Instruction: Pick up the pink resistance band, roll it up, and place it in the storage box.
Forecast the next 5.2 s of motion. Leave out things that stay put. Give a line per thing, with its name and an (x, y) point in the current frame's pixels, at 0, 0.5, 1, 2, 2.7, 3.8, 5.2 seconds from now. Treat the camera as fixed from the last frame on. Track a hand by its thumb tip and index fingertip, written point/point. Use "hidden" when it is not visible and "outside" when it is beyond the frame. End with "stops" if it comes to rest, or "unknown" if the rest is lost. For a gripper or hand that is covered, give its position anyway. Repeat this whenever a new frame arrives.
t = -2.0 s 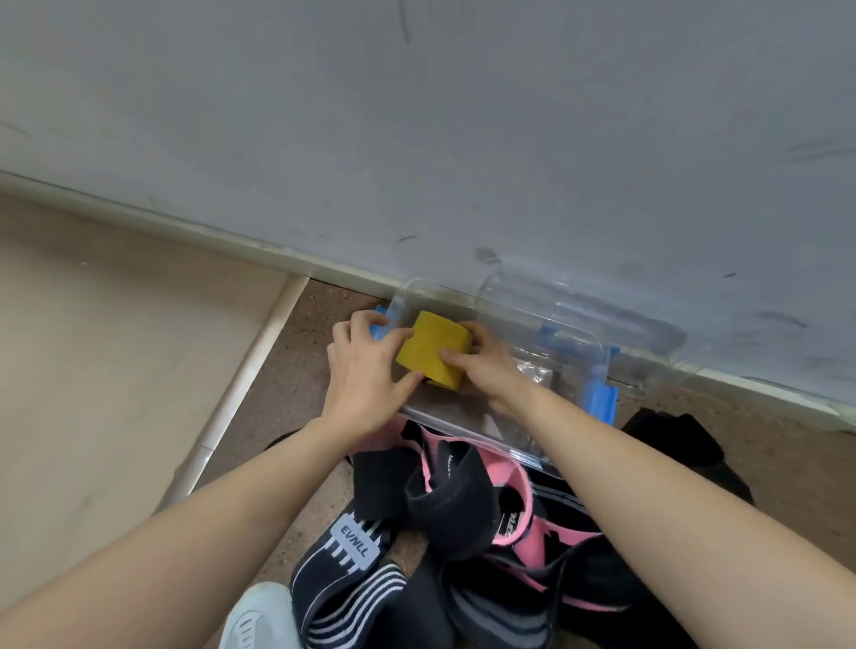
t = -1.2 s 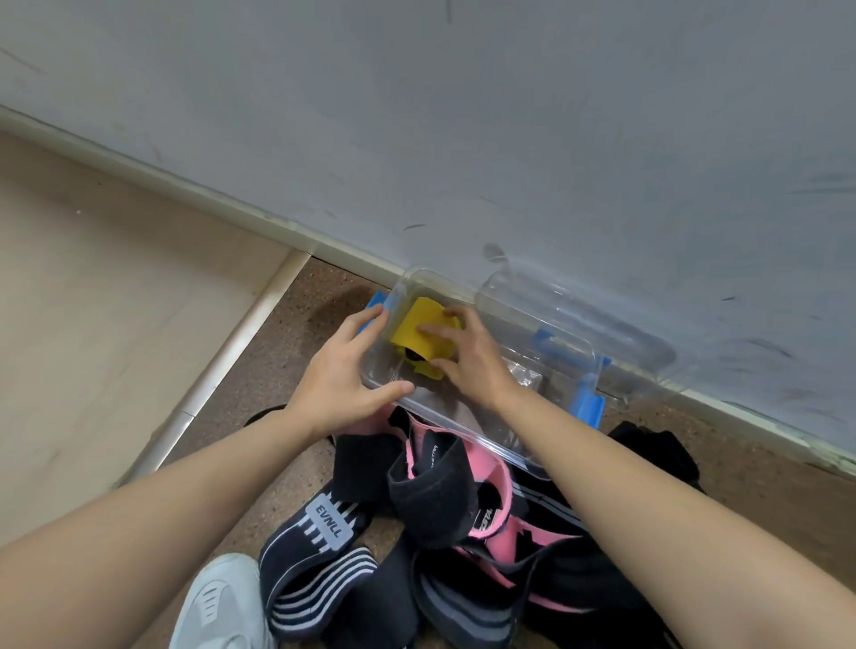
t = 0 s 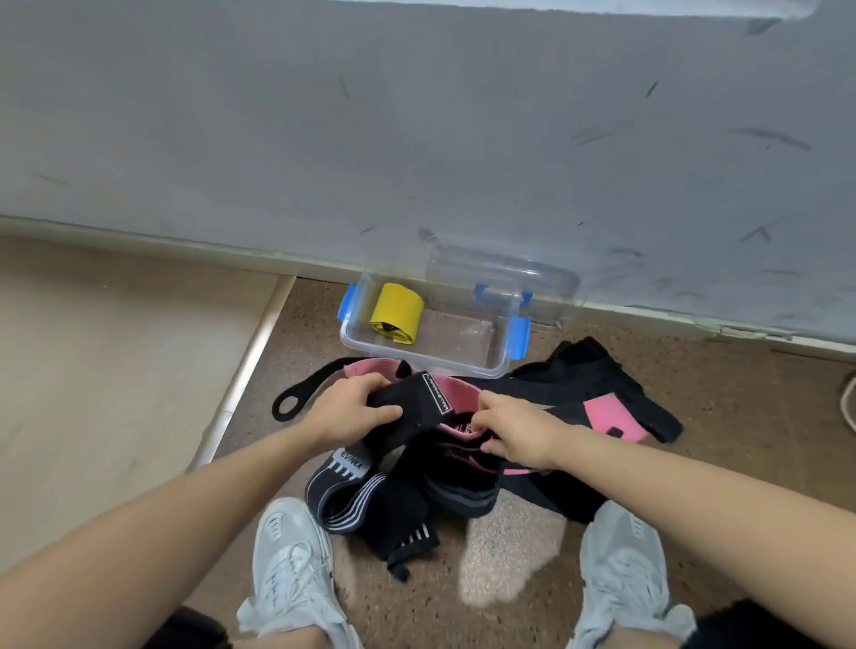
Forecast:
pink band with black velcro: (610, 416) (610, 416) (610, 416) (610, 416) (580, 449) (535, 414) (449, 392)
pink band with black velcro: (457, 395) (491, 409) (511, 434) (479, 533) (497, 530) stops
black strap with grey stripes: (535, 388) (535, 388) (535, 388) (535, 388) (535, 388) hidden (540, 434)
left hand: (399, 409)/(393, 399) (429, 420)/(423, 362) (441, 440)/(437, 417) (437, 445)/(435, 447) (433, 434)/(437, 434) (528, 397)/(505, 388) (396, 360)/(372, 373)
right hand: (485, 447)/(479, 432) (523, 417)/(542, 403) (542, 415)/(573, 416) (471, 482)/(474, 499) (611, 415)/(629, 424) (553, 404)/(565, 403) (637, 415)/(648, 409)

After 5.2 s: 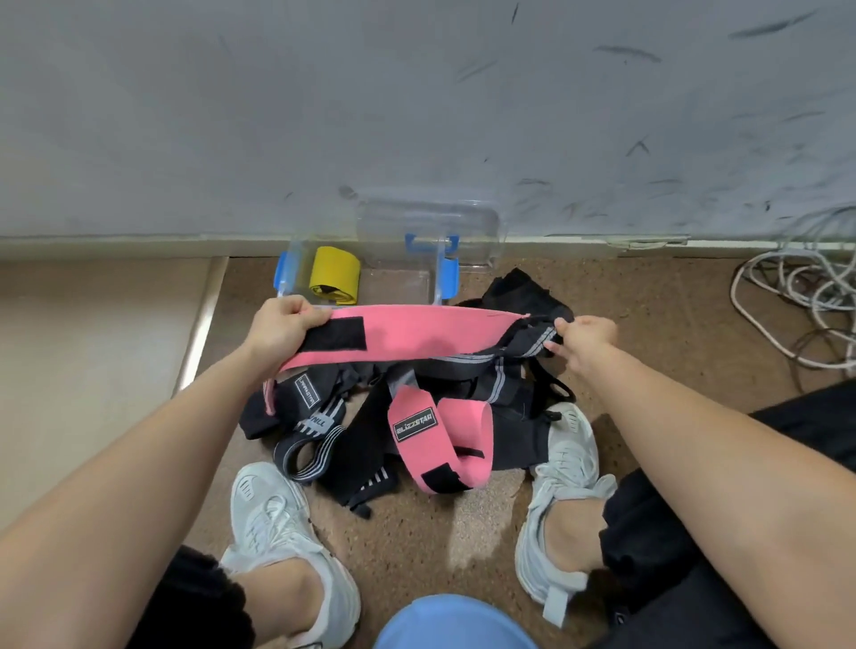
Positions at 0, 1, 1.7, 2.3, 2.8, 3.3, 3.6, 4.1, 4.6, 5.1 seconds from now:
pink band with black velcro: (388, 333) (395, 371) (340, 356) (403, 308) (471, 320) (453, 332) (464, 337) (514, 318) (514, 341) (529, 332)
pink band with black velcro: (439, 442) (439, 442) (439, 442) (439, 442) (439, 442) (439, 442) (439, 442) (439, 442) (450, 434) (450, 406)
black strap with grey stripes: (475, 356) (486, 341) (466, 344) (444, 376) stops
left hand: (331, 310)/(308, 324) (441, 317)/(443, 326) (361, 281)/(357, 300) (400, 351)/(403, 328) (374, 375)/(375, 372) (428, 337)/(432, 331) (414, 361)/(410, 356) (399, 353)/(392, 372) (440, 459)/(426, 467) (436, 388)/(434, 387)
right hand: (558, 326)/(566, 319) (481, 311)/(475, 300) (528, 287)/(518, 286) (474, 229)/(469, 218) (631, 237)/(631, 230) (433, 329)/(430, 300) (447, 326)/(449, 320) (522, 303)/(503, 291) (503, 319)/(501, 310) (517, 292)/(514, 275)

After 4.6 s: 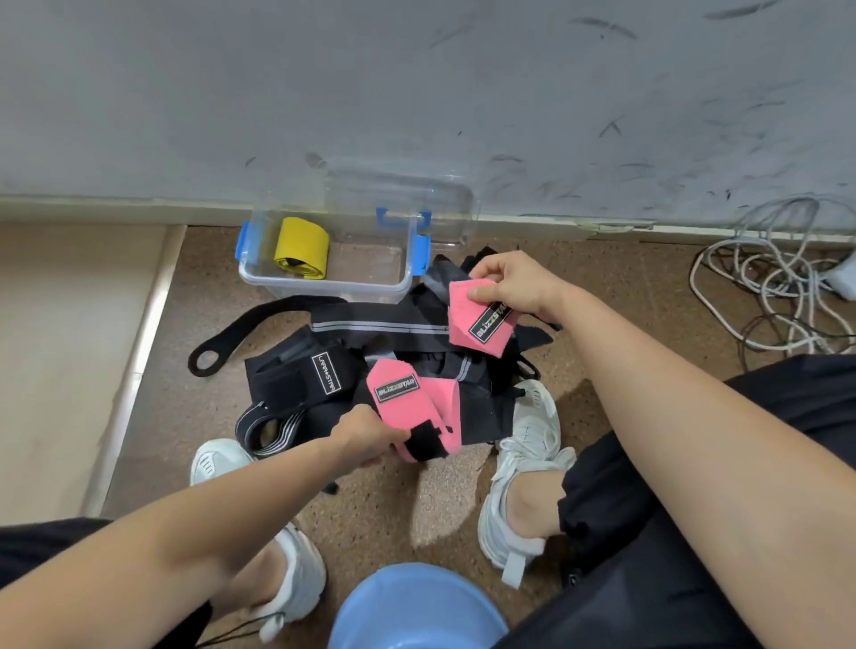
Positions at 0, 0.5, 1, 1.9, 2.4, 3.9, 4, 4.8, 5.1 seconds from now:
pink band with black velcro: (481, 318) (493, 310) (526, 224) (333, 150) (348, 166) (454, 215) (467, 215) (473, 258) (385, 264)
pink band with black velcro: (416, 411) (415, 383) (352, 284) outside outside (334, 42) (342, 43) (339, 61) (284, 62)
left hand: (406, 436)/(393, 444) (403, 365)/(401, 365) (349, 233)/(358, 224) outside outside (333, 85)/(325, 123) (333, 82)/(307, 130) (254, 29)/(241, 14) (309, 8)/(298, 3)
right hand: (472, 297)/(470, 288) (486, 269)/(483, 252) (507, 164)/(499, 157) outside (360, 25)/outside (396, 46)/(371, 39) (402, 60)/(381, 58) (449, 146)/(460, 141) (353, 55)/outside

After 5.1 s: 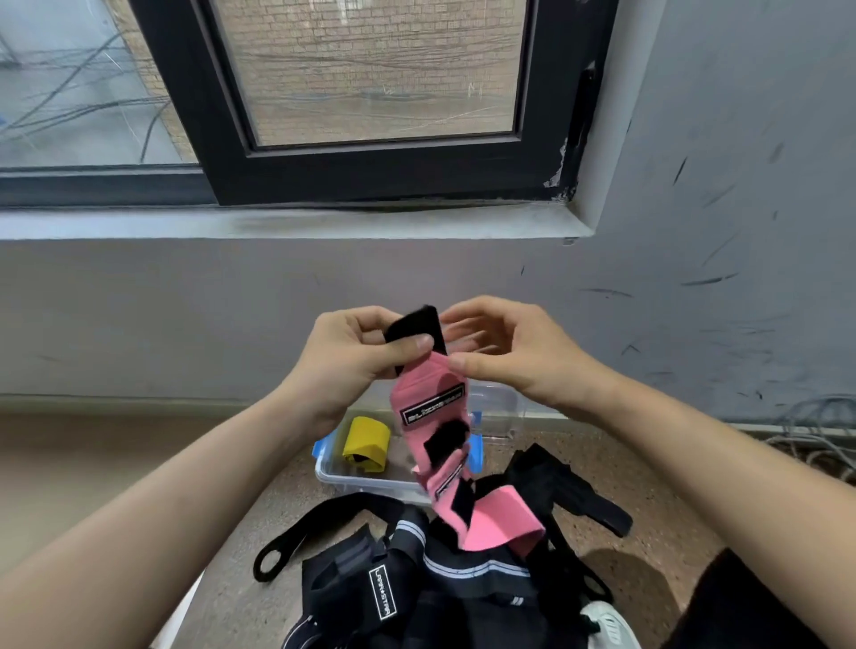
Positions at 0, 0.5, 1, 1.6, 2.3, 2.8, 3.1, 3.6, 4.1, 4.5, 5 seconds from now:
pink band with black velcro: (471, 506) (457, 518) (452, 526) (455, 522) (454, 512) (454, 514) (452, 512) (464, 511) (491, 515) (473, 476) (469, 437)
pink band with black velcro: (433, 415) (435, 419) (434, 415) (434, 403) (438, 381) (442, 389) (423, 373) (445, 374) (449, 399) (442, 393) (460, 383)
left hand: (429, 349)/(419, 339) (402, 309)/(403, 302) (420, 340)/(420, 318) (424, 336)/(427, 335) (435, 363)/(430, 314) (447, 356)/(437, 338) (417, 329)/(409, 325) (424, 327)/(440, 317) (443, 342)/(444, 311) (428, 330)/(425, 307) (454, 368)/(427, 280)
right hand: (450, 364)/(444, 329) (438, 368)/(441, 316) (442, 363)/(433, 317) (444, 375)/(431, 312) (453, 345)/(442, 304) (449, 338)/(452, 320) (431, 381)/(441, 336) (452, 342)/(448, 306) (463, 340)/(465, 311) (464, 306)/(438, 305) (471, 320)/(459, 285)

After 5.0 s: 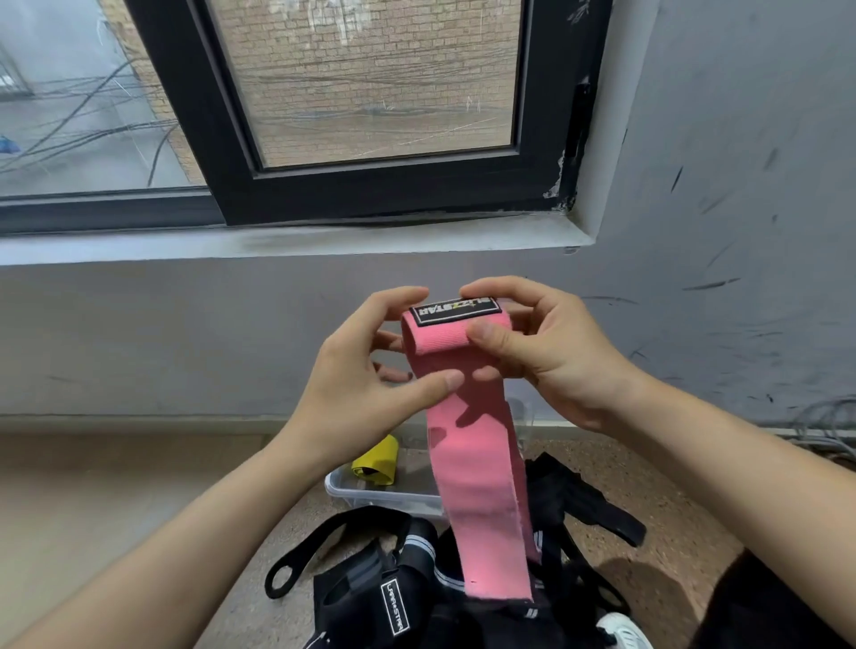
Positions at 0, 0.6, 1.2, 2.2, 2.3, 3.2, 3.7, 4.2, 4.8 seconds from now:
pink band with black velcro: (476, 448) (475, 449) (446, 428) (453, 412) (455, 414) (443, 400) (454, 382) (441, 376) (448, 381)
pink band with black velcro: (465, 395) (460, 389) (438, 388) (452, 385) (453, 387) (443, 387) (454, 371) (440, 369) (448, 374)
left hand: (460, 380)/(431, 295) (435, 338)/(437, 318) (430, 339)/(424, 318) (448, 352)/(439, 318) (448, 346)/(438, 321) (434, 358)/(430, 315) (447, 343)/(450, 332) (435, 365)/(425, 318) (451, 379)/(423, 303)
right hand: (475, 333)/(462, 299) (457, 344)/(468, 292) (463, 319)/(451, 328) (462, 355)/(456, 300) (461, 363)/(455, 303) (465, 326)/(437, 321) (471, 365)/(461, 301) (459, 365)/(453, 294) (464, 348)/(455, 302)

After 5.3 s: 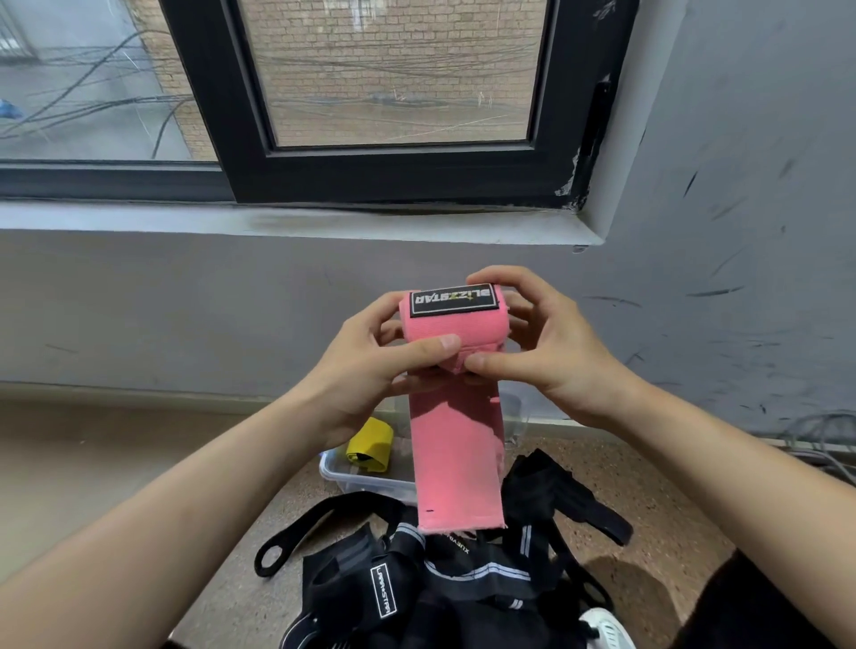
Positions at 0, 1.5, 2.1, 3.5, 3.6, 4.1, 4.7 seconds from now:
pink band with black velcro: (455, 361) (443, 354) (457, 347) (458, 346) (457, 337) stops
pink band with black velcro: (455, 355) (443, 352) (457, 345) (458, 344) (458, 334) stops
left hand: (452, 349)/(447, 308) (440, 337)/(429, 317) (449, 363)/(434, 312) (458, 349)/(435, 291) (466, 341)/(436, 289) (451, 299)/(449, 308) (455, 350)/(424, 291)
right hand: (467, 366)/(471, 289) (463, 362)/(469, 295) (488, 342)/(476, 301) (477, 335)/(462, 297) (480, 332)/(468, 285) (467, 355)/(472, 275) (492, 305)/(454, 319)

